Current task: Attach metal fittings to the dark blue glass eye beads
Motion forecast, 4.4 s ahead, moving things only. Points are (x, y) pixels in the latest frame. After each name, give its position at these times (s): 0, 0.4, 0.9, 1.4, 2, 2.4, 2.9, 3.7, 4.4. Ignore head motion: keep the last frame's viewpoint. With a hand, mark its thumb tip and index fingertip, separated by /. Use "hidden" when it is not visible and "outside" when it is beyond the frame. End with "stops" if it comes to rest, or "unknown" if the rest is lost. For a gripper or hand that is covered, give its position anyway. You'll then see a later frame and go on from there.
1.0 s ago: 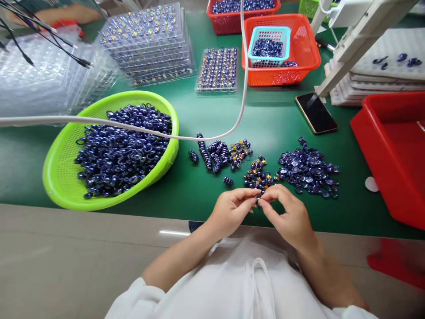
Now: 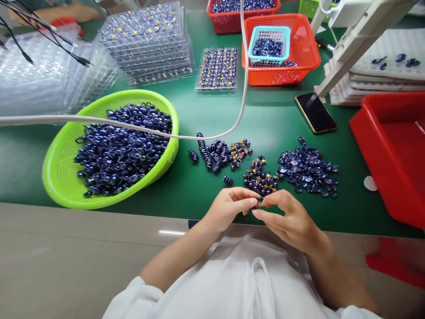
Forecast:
blue bead with gold fitting: (258, 204) (261, 207) (260, 208) (263, 207) (271, 214) (264, 202) (261, 201) (258, 198) (258, 205)
left hand: (259, 201)/(260, 198) (264, 205)/(262, 196) (262, 206)/(261, 201) (261, 205)/(263, 202) (266, 211)/(269, 210) (264, 201)/(263, 197) (262, 198)/(260, 193) (253, 201)/(260, 194) (254, 203)/(260, 200)
right hand: (266, 214)/(256, 215) (270, 209)/(263, 204) (269, 206)/(261, 201) (268, 203)/(263, 204) (276, 208)/(271, 210) (302, 192)/(298, 190) (269, 203)/(266, 198) (262, 198)/(260, 191) (258, 201)/(254, 196)

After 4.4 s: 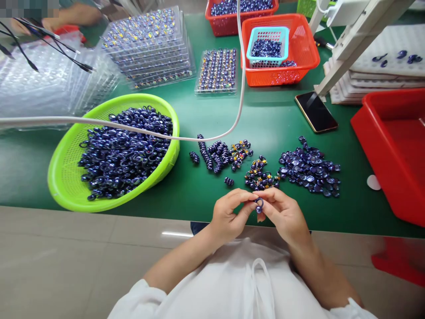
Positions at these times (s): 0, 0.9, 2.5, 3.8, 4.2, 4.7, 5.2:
right hand: (259, 201)/(255, 197) (263, 205)/(256, 193) (287, 193)/(282, 181) (270, 207)/(271, 207) (267, 215)/(258, 198) (265, 207)/(265, 206) (266, 208)/(261, 207)

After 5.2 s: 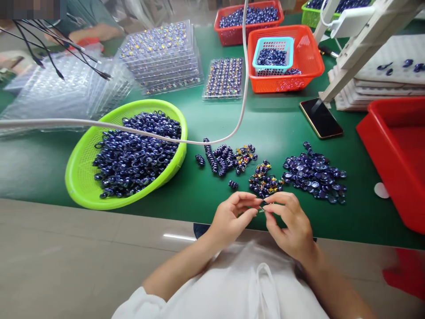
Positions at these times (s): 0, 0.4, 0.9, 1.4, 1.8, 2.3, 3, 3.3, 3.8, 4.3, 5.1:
dark blue bead shell: (235, 186) (235, 185) (240, 190) (258, 193) (264, 201) (264, 204) hidden hidden hidden hidden hidden
left hand: (257, 208)/(254, 198) (232, 186)/(234, 181) (242, 194)/(240, 187) (260, 200)/(260, 190) (264, 207)/(267, 199) (261, 208)/(272, 200) (261, 200)/(259, 194) (262, 201)/(260, 198) (266, 203)/(266, 199) (268, 205)/(268, 200) (268, 206)/(267, 201)
right hand: (270, 213)/(265, 211) (272, 214)/(269, 216) (271, 208)/(269, 211) (265, 215)/(262, 212) (270, 204)/(269, 207) (266, 204)/(270, 208) (269, 202)/(267, 200) (273, 206)/(271, 208) (268, 208)/(265, 209) (269, 203)/(269, 206) (275, 211)/(269, 206)

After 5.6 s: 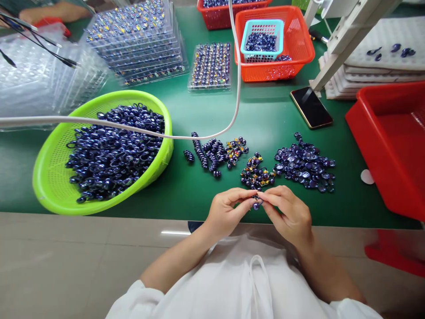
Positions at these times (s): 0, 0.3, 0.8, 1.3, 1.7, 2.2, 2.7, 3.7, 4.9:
blue bead with gold fitting: (256, 204) (257, 203) (259, 205) (258, 205) (259, 203) (259, 204) (259, 204) (260, 200) (253, 196)
dark blue round cap: hidden hidden hidden hidden hidden hidden hidden (288, 185) (255, 191)
left hand: (256, 201)/(260, 195) (256, 203)/(262, 196) (257, 204)/(261, 197) (257, 204)/(262, 198) (255, 205)/(263, 198) (258, 203)/(261, 198) (259, 204)/(262, 201) (259, 197)/(262, 194) (255, 194)/(253, 187)
right hand: (264, 202)/(257, 196) (263, 201)/(258, 197) (264, 203)/(259, 199) (265, 202)/(258, 198) (264, 201)/(258, 198) (265, 199)/(261, 202) (266, 200)/(262, 202) (288, 188)/(288, 193) (260, 196)/(257, 193)

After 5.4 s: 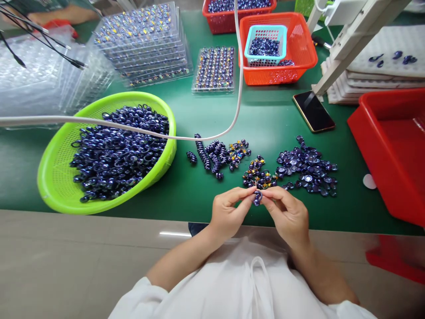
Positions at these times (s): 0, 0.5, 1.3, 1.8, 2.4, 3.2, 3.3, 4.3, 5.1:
blue bead with gold fitting: (258, 198) (261, 203) (260, 199) (260, 207) (259, 211) hidden hidden hidden hidden
left hand: (254, 197)/(260, 190) (256, 203)/(263, 197) (261, 205)/(261, 199) (260, 202)/(259, 199) (267, 221)/(268, 207) unknown
right hand: (262, 199)/(260, 195) (262, 201)/(258, 193) (264, 201)/(259, 195) (262, 206)/(256, 199) (259, 215)/(255, 212) (285, 193)/(279, 184) (277, 199)/(271, 194) (266, 200)/(265, 195) (264, 206)/(259, 200)

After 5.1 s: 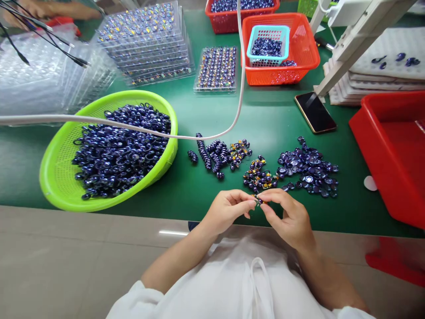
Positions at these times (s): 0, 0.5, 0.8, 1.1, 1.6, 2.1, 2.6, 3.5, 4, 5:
dark blue bead shell: hidden (220, 175) (221, 177) (223, 180) (213, 180) (247, 190) (252, 191) hidden hidden hidden
left hand: (260, 203)/(258, 205) (255, 202)/(255, 200) (226, 179)/(227, 171) (226, 180)/(226, 177) (221, 179)/(225, 174) (250, 196)/(247, 187) (254, 194)/(252, 185) (252, 201)/(261, 197) (253, 203)/(263, 199) (256, 197)/(254, 194)
right hand: (265, 206)/(260, 200) (264, 205)/(262, 205) (270, 205)/(270, 208) (266, 206)/(266, 210) (264, 205)/(264, 208) (257, 204)/(256, 205) (258, 209)/(254, 210) (260, 199)/(261, 202) (258, 200)/(261, 204) (263, 205)/(262, 200)

